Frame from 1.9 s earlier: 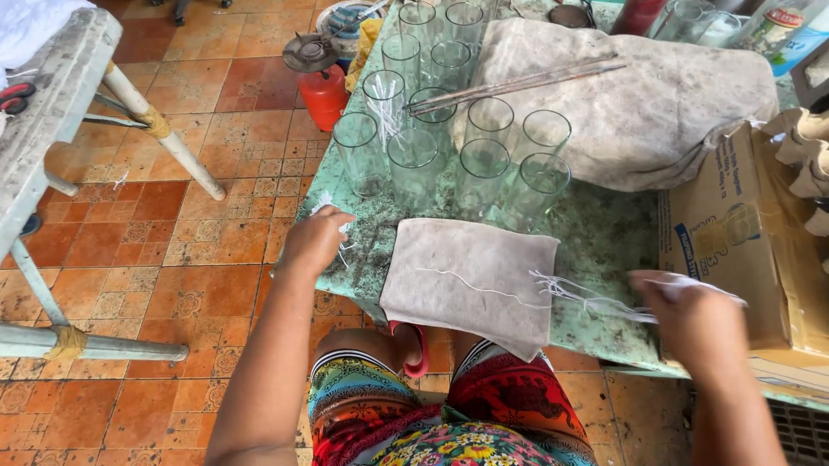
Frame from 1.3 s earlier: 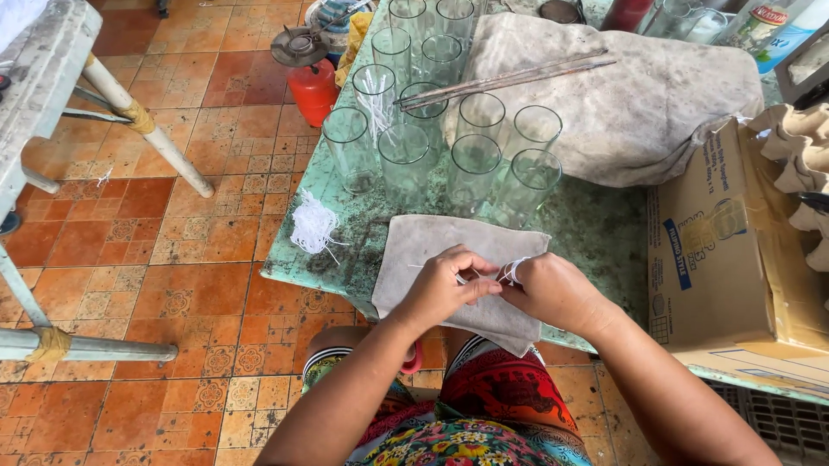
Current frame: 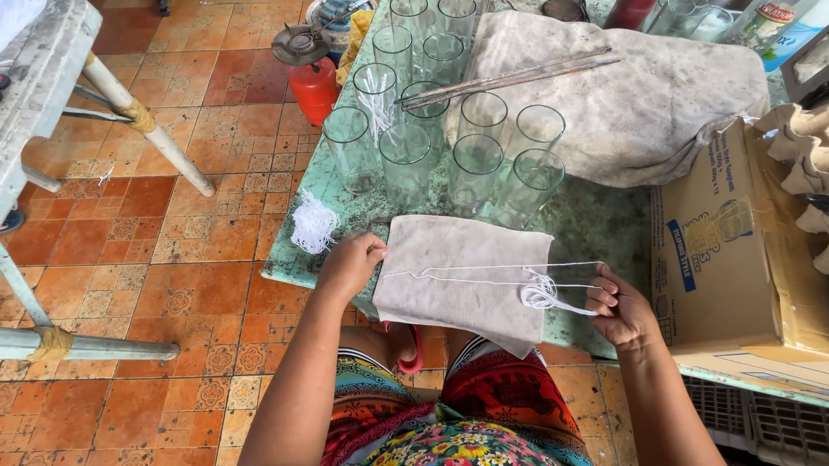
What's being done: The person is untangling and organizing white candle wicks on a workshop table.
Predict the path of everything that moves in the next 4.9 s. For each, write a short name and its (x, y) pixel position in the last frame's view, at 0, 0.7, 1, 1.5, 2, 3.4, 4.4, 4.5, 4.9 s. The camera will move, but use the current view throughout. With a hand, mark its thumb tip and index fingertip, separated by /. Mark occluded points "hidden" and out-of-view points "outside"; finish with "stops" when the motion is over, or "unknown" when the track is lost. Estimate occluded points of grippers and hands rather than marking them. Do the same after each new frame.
sorted bundle of white wicks: (560, 300) (570, 300) (567, 302) (576, 305) (544, 275) (497, 278) (488, 315) (478, 320) (479, 305)
single white wick: (486, 269) (512, 265) (504, 265) (508, 265) (442, 282) (442, 263) (430, 268) (461, 282) (479, 287)
left hand: (385, 255)/(384, 252) (419, 270)/(418, 269) (397, 272)/(395, 270) (393, 279)/(389, 279) (429, 253)/(441, 242) (446, 256)/(444, 257) (431, 255)/(428, 253) (454, 274)/(453, 273) (475, 289)/(476, 285)
right hand: (602, 268)/(606, 273) (638, 256)/(631, 261) (631, 257)/(624, 262) (643, 259)/(637, 257) (490, 281)/(487, 278) (453, 281)/(457, 243) (470, 296)/(452, 293) (464, 292)/(445, 289) (465, 264)/(455, 267)

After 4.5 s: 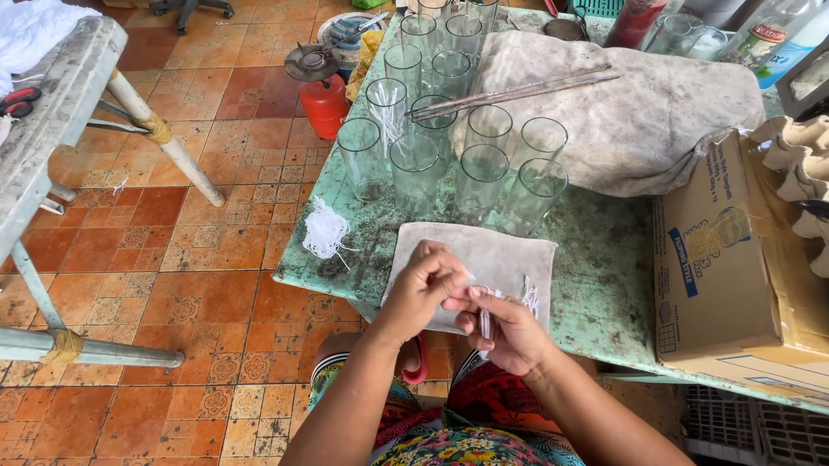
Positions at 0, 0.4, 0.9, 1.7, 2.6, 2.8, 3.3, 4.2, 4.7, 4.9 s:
tangled clump of white wicks: (325, 229) (325, 229) (325, 229) (325, 229) (325, 229) (325, 229) (325, 223) (365, 246) (347, 228) (325, 233)
sorted bundle of white wicks: (486, 321) (486, 308) (518, 269) (504, 278) (496, 299) (517, 282) (578, 273) (579, 263) (609, 262) (622, 262)
single white wick: (469, 283) (486, 288) (475, 255) (481, 262) (481, 278) hidden hidden hidden hidden hidden
single white wick: hidden hidden hidden hidden hidden hidden hidden (466, 237) (578, 238) (574, 236)
left hand: (463, 274)/(462, 273) (484, 287)/(485, 284) (467, 256)/(466, 253) (468, 263)/(467, 263) (483, 270)/(482, 262) (502, 299)/(508, 303) (330, 259)/(343, 247) (359, 250)/(366, 242) (325, 227)/(339, 219) (304, 227)/(315, 219)
right hand: (472, 294)/(454, 291) (472, 267)/(462, 271) (485, 259)/(482, 262) (507, 248)/(502, 261) (475, 341)/(473, 331) (470, 297)/(490, 227) (598, 252)/(579, 216) (600, 233)/(584, 233) unknown

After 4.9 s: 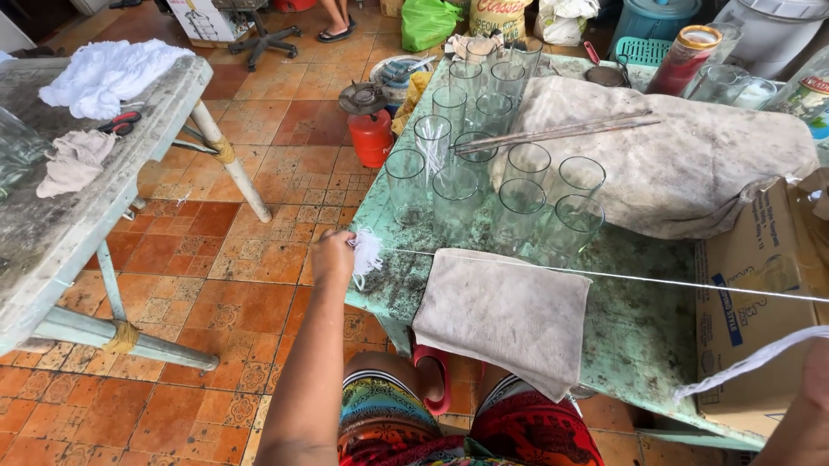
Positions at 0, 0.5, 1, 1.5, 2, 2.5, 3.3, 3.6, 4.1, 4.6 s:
tangled clump of white wicks: (365, 252) (391, 244) stops
sorted bundle of white wicks: (655, 300) (691, 301) (572, 307) (559, 316) (537, 324) (540, 319) (659, 294) (624, 270) (533, 303) (562, 291)
single white wick: (609, 276) (579, 342) (523, 313) (518, 312) (504, 318) (505, 315) (516, 273) (477, 265) (486, 299) (501, 291)
left hand: (347, 245)/(357, 239) (377, 246)/(386, 223) (513, 315)/(513, 292) (515, 332)/(505, 328) (487, 316)/(487, 314) (490, 315)/(488, 316) (393, 274)/(391, 276) (353, 279)/(350, 277) (487, 287)/(496, 259) (497, 294)/(495, 292)

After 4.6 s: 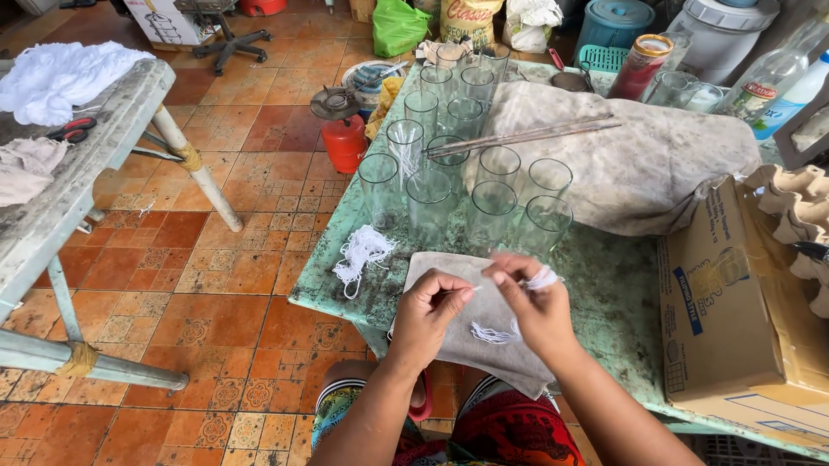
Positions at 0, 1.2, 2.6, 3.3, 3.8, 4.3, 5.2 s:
tangled clump of white wicks: (364, 254) (364, 254) (373, 241) (410, 248) (355, 249) (360, 249) (366, 251)
sorted bundle of white wicks: (536, 283) (534, 306) (482, 266) (480, 256) (635, 318) (735, 404) (555, 347)
single white wick: hidden hidden hidden hidden (514, 262) (546, 327) (491, 299)
left hand: (473, 289)/(471, 287) (477, 301)/(471, 308) (368, 251)/(364, 237) (405, 250)/(411, 240) (346, 245)/(362, 231) (344, 246)/(355, 228) (428, 276)/(425, 258)
right hand: (491, 272)/(491, 270) (485, 298)/(485, 299) (440, 276)/(437, 261) (435, 258)/(437, 246) (690, 286)/(688, 282) (758, 314)/(742, 310) (540, 315)/(535, 315)

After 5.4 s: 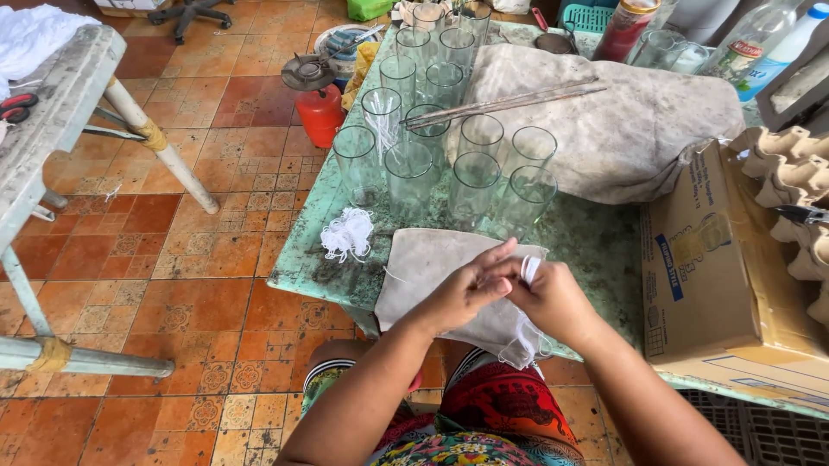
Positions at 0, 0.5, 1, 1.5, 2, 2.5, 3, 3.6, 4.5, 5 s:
sorted bundle of white wicks: (528, 291) (555, 331) (557, 333) (562, 331) (564, 331) (603, 311) (491, 269) (459, 331) (499, 270) (521, 272)
single white wick: (434, 281) (486, 277) (499, 276) (504, 271) (502, 283) (511, 254) (450, 270) (464, 307) (457, 283) (472, 272)
left hand: (512, 281)/(514, 245) (402, 262)/(403, 263) (426, 265)/(427, 263) (416, 255)/(413, 255) (413, 274)/(410, 273) (381, 261)/(379, 258) (452, 275)/(459, 264) (461, 307)/(465, 304) (453, 273)/(451, 274) (461, 270)/(460, 275)
right hand: (504, 279)/(495, 275) (581, 290)/(575, 287) (594, 289)/(587, 281) (622, 297)/(622, 296) (626, 299)/(623, 296) (640, 256)/(648, 261) (453, 271)/(446, 264) (445, 291)/(441, 294) (464, 267)/(464, 260) (495, 259)/(491, 271)

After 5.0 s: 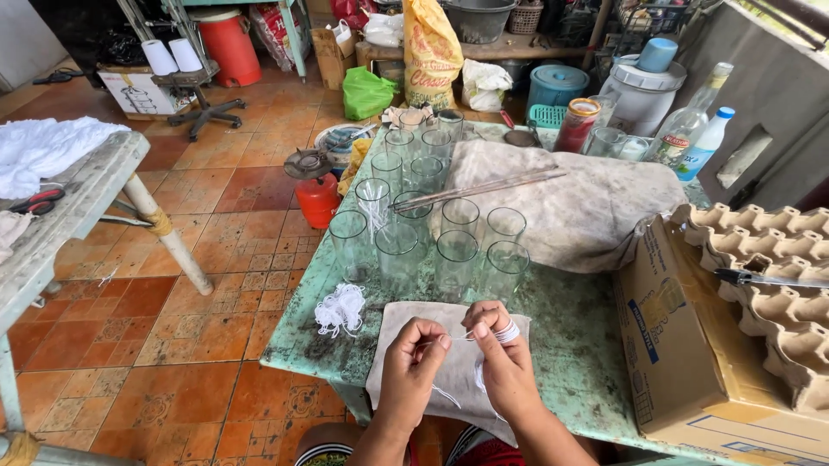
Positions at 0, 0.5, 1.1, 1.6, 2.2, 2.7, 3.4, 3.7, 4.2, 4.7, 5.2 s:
tangled clump of white wicks: (341, 308) (341, 308) (341, 308) (341, 308) (350, 302) (399, 326) (296, 296) (326, 299) (346, 303) stops
sorted bundle of white wicks: (500, 339) (480, 353) (461, 369) (477, 365) (504, 332) (475, 327) (543, 406) (555, 388) (512, 379) (526, 421) (559, 426)
single white wick: hidden hidden hidden hidden hidden hidden (465, 323) (459, 350) (460, 346) (470, 355) (491, 356)
left hand: (447, 340)/(447, 344) (454, 350)/(458, 336) (444, 348)/(447, 355) (457, 383)/(469, 384) (353, 313)/(338, 286) (383, 324)/(392, 308) (286, 306)/(288, 293) (311, 308)/(314, 285) (475, 359)/(474, 343) (441, 360)/(437, 356) (400, 355)/(403, 353)
right hand: (476, 328)/(474, 339) (484, 332)/(480, 345) (431, 400)/(448, 400) (512, 309)/(490, 287) (469, 339)/(470, 307) (432, 334)/(433, 318) (620, 352)/(617, 357) (618, 363)/(614, 360) (519, 341)/(512, 342) (558, 360)/(549, 358) (612, 375)/(594, 366)

